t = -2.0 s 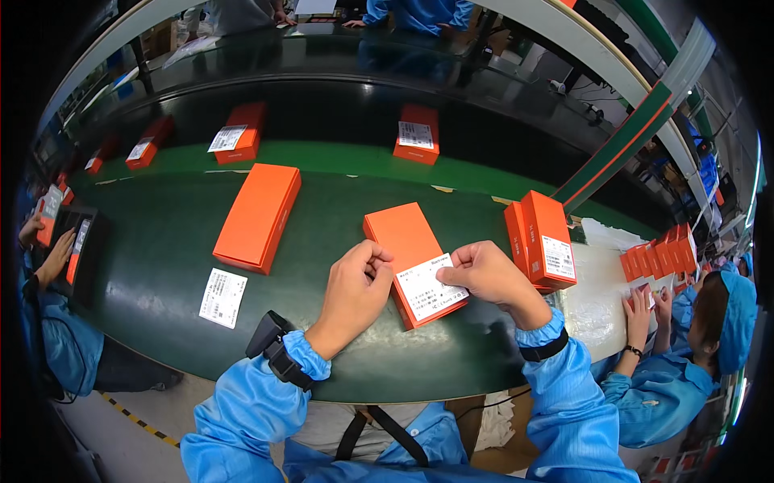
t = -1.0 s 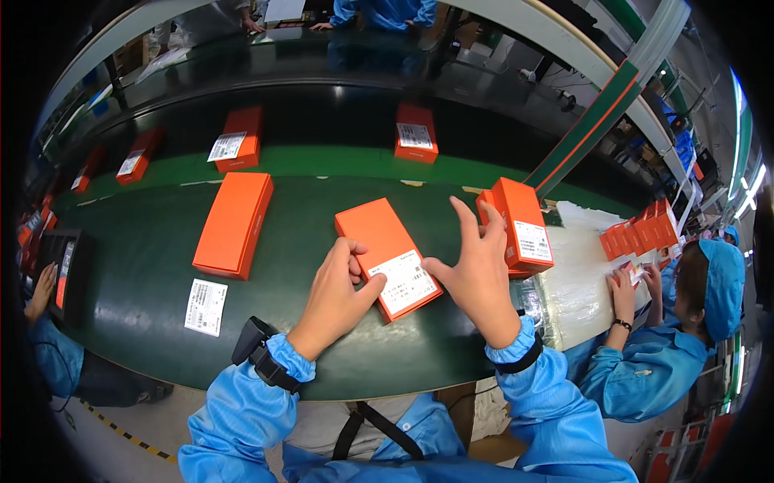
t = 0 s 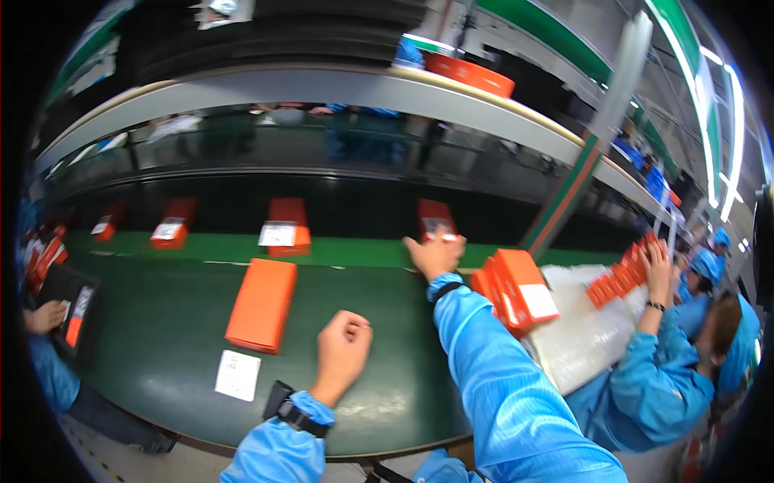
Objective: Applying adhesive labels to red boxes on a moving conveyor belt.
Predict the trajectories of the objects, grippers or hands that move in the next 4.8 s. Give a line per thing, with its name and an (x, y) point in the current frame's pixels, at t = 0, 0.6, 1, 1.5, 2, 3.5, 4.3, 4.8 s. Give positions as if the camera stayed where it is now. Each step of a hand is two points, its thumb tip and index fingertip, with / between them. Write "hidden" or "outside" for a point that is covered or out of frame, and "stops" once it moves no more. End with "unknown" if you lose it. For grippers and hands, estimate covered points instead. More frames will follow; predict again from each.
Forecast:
orange-red box: (437, 223) (415, 320) (408, 329) stops
white barcode label: (438, 228) (433, 344) (435, 349) (442, 358) (427, 394) (416, 339) (427, 352) (422, 352)
white label backing paper: hidden hidden hidden hidden hidden (421, 375) (337, 333) (343, 341)
left hand: (366, 326)/(365, 326) (388, 325)/(382, 322) (399, 345)/(395, 338) (407, 361)/(407, 362) (426, 389)/(424, 396) (412, 351)/(404, 329) (326, 323)/(329, 302) (331, 326)/(335, 306)
right hand: (412, 240)/(441, 227) (413, 369)/(436, 345) (435, 352)/(435, 330) (440, 359)/(436, 334) (426, 394)/(417, 372) (421, 351)/(423, 343) (434, 344)/(425, 324) (430, 341)/(429, 319)

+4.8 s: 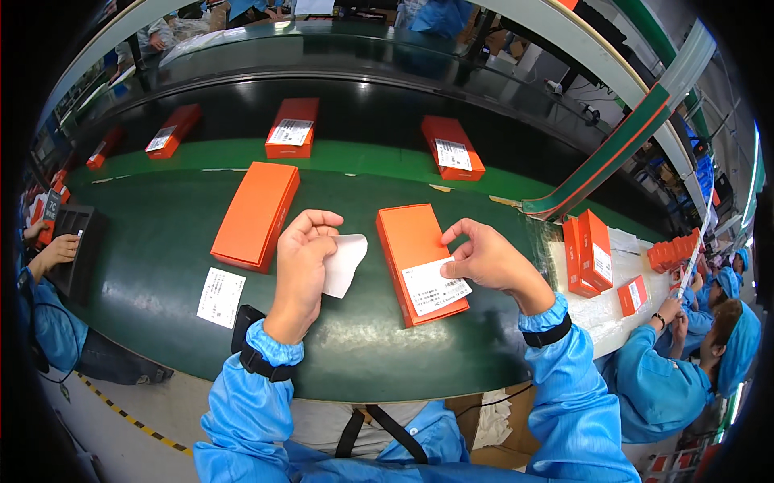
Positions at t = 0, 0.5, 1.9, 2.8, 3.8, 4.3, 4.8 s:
orange-red box: (421, 262) (421, 262) (450, 251) (599, 251) stops
white barcode label: (435, 286) (433, 287) (472, 271) (608, 266) stops
white label backing paper: (343, 264) (344, 267) (332, 246) (551, 387) hidden hidden hidden
orange-red box: (452, 147) (452, 147) (452, 147) (452, 147) (532, 165) (469, 196) (456, 272)
white barcode label: (453, 155) (453, 155) (453, 155) (453, 155) (535, 166) (491, 209) (511, 317)
orange-red box: (293, 127) (293, 127) (293, 127) (293, 127) (414, 134) (374, 165) (335, 220)
white barcode label: (290, 133) (290, 133) (290, 133) (290, 133) (420, 145) (373, 178) (329, 241)
left hand: (331, 245)/(338, 221) (331, 246)/(338, 223) (316, 230)/(319, 224) (440, 284)/(444, 258) (451, 182)/(435, 151) (390, 204)/(376, 176) (420, 266)/(418, 241)
right hand: (445, 274)/(447, 248) (443, 272)/(445, 248) (445, 291)/(472, 241) (561, 382)/(561, 375) (524, 185)/(543, 183) (449, 229)/(475, 193) (472, 291)/(480, 285)

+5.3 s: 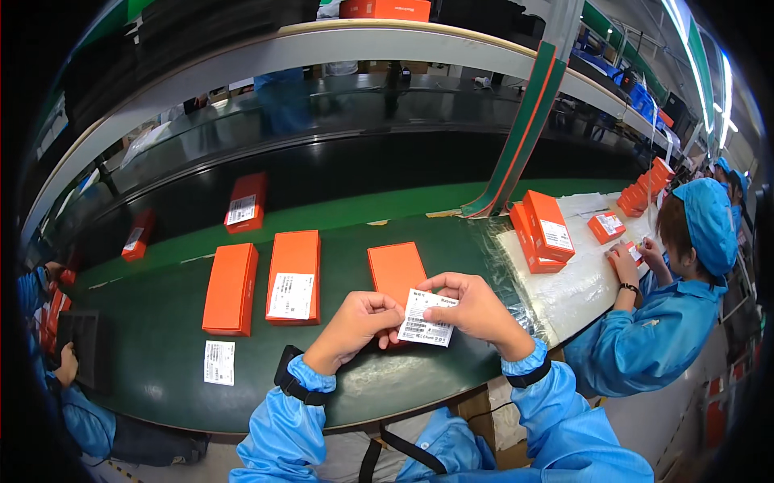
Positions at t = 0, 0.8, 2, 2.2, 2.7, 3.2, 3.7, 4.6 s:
orange-red box: (399, 284) (399, 284) (399, 284) (399, 284) (399, 284) (399, 284) (406, 291) (527, 263)
white barcode label: (428, 318) (560, 326) (409, 310) (412, 311) (412, 310) (409, 310) (410, 311) (548, 287)
left hand: (402, 313)/(405, 317) (506, 358)/(496, 352) (364, 300)/(365, 299) (375, 307)/(375, 304) (381, 309)/(379, 306) (385, 310)/(380, 308) (394, 315)/(381, 306) (332, 273)/(327, 263)
right hand: (426, 316)/(421, 292) (578, 306)/(579, 305) (427, 304)/(435, 307) (432, 305)/(438, 309) (431, 304)/(437, 308) (427, 303)/(436, 308) (424, 307)/(441, 311) (504, 267)/(514, 239)

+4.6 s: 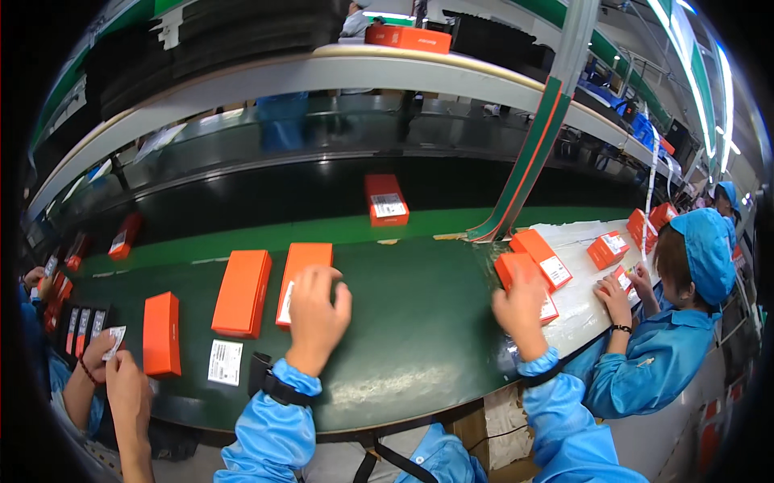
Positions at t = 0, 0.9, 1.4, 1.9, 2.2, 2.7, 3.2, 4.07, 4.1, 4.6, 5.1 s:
orange-red box: (386, 199) (399, 296) stops
white barcode label: (388, 205) (415, 319) (426, 348) (424, 368) (442, 383) (533, 361) (425, 324) (416, 318) stops
left hand: (338, 287)/(335, 277) (382, 308)/(380, 302) (406, 332)/(408, 335) (418, 364)/(431, 361) (441, 372)/(445, 382) (514, 384)/(511, 371) (413, 329)/(414, 329) (383, 320)/(379, 316) (383, 320)/(379, 316) (385, 322)/(379, 316) (390, 318)/(382, 313)
right hand: (503, 290)/(513, 263) (408, 336)/(426, 306) (438, 339)/(432, 329) (427, 360)/(421, 328) (451, 376)/(444, 364) (545, 350)/(556, 311) (449, 327)/(449, 326) (435, 311)/(437, 313) (435, 311)/(437, 313) (434, 312)/(438, 314) (431, 312)/(431, 311)

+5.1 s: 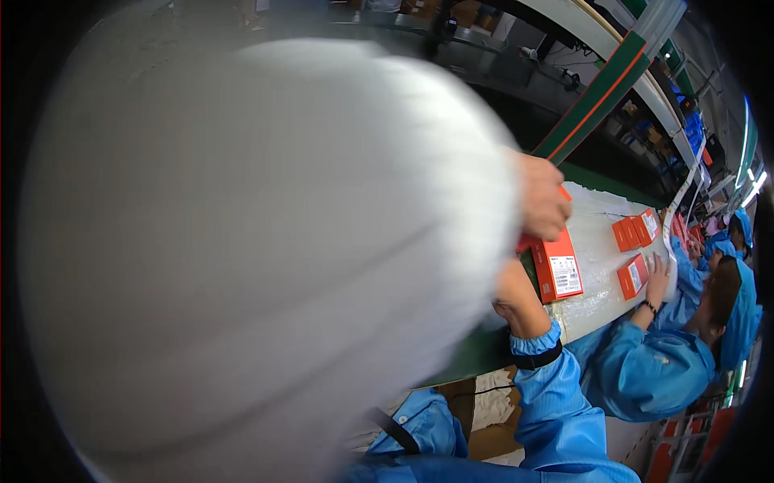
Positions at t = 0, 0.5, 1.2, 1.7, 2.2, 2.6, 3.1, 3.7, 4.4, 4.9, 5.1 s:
white barcode label: (291, 234) (291, 234) (291, 234) (291, 234) (291, 234) (300, 225) (305, 232) (379, 276) (399, 356) (616, 342) (546, 354)
orange-red box: (424, 245) (424, 245) (417, 231) (574, 247) stops
white barcode label: (438, 271) (439, 270) (428, 258) (585, 265) (592, 272) stops
white barcode label: (196, 303) (196, 303) (196, 303) (209, 326) (224, 347) (183, 284) (199, 230) stops
left hand: (406, 262)/(395, 253) (407, 269)/(393, 257) (373, 243)/(370, 238) (203, 249)/(188, 235) (250, 379)/(214, 341) (171, 307)/(169, 273) (264, 219)/(262, 198) (349, 255)/(351, 258) (389, 319)/(403, 328) (542, 360)/(543, 353) (525, 325)/(522, 316)
right hand: (455, 262)/(455, 260) (458, 262)/(458, 263) (409, 285)/(444, 229) (559, 278)/(586, 242) (335, 313)/(328, 270) (297, 269)/(290, 222) (317, 243)/(343, 234) (386, 253)/(376, 242) (406, 337)/(402, 326) (626, 338)/(635, 322) (556, 339)/(567, 305)

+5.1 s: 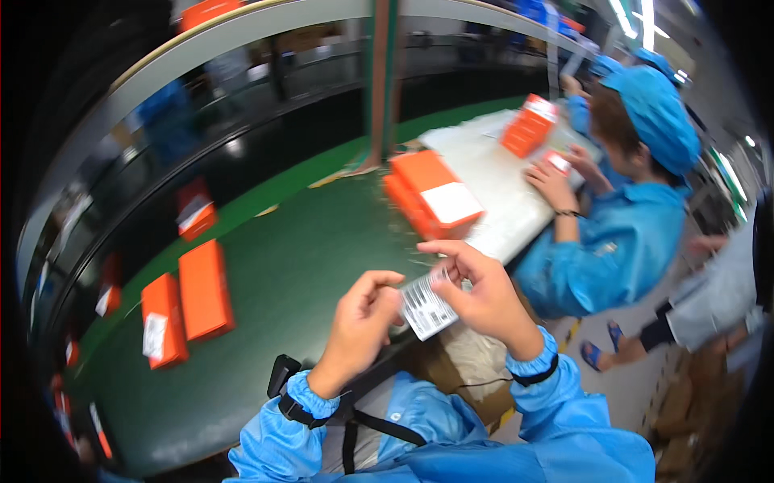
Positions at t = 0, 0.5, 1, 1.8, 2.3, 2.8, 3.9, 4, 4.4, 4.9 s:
orange-red box: (206, 290) (206, 290) (218, 285) (208, 288) (204, 289) (195, 277) (371, 170) stops
white barcode label: (427, 305) (224, 287) (206, 301) (194, 310) (195, 310) (197, 298) (378, 185) (378, 185) (378, 185) hidden
orange-red box: (195, 208) (195, 208) (195, 208) (195, 208) (195, 208) (195, 208) (195, 208) (195, 208) (309, 157) (296, 252)
white barcode label: (192, 213) (192, 213) (192, 213) (192, 213) (192, 213) (192, 213) (192, 213) (192, 213) (311, 158) (321, 261)
left hand: (398, 289)/(401, 282) (213, 308)/(198, 294) (205, 304)/(204, 290) (208, 305)/(207, 290) (220, 303)/(205, 287) (181, 294)/(193, 287) (215, 303)/(212, 298) (214, 306)/(211, 301) (224, 301)/(221, 299) (265, 274)/(260, 269)
right hand: (436, 287)/(426, 251) (273, 271)/(280, 272) (242, 281)/(249, 282) (238, 283)/(246, 284) (241, 290)/(251, 277) (221, 317)/(218, 268) (363, 179)/(375, 139) (295, 181)/(312, 145) (279, 173)/(304, 156) (305, 260)/(311, 235)

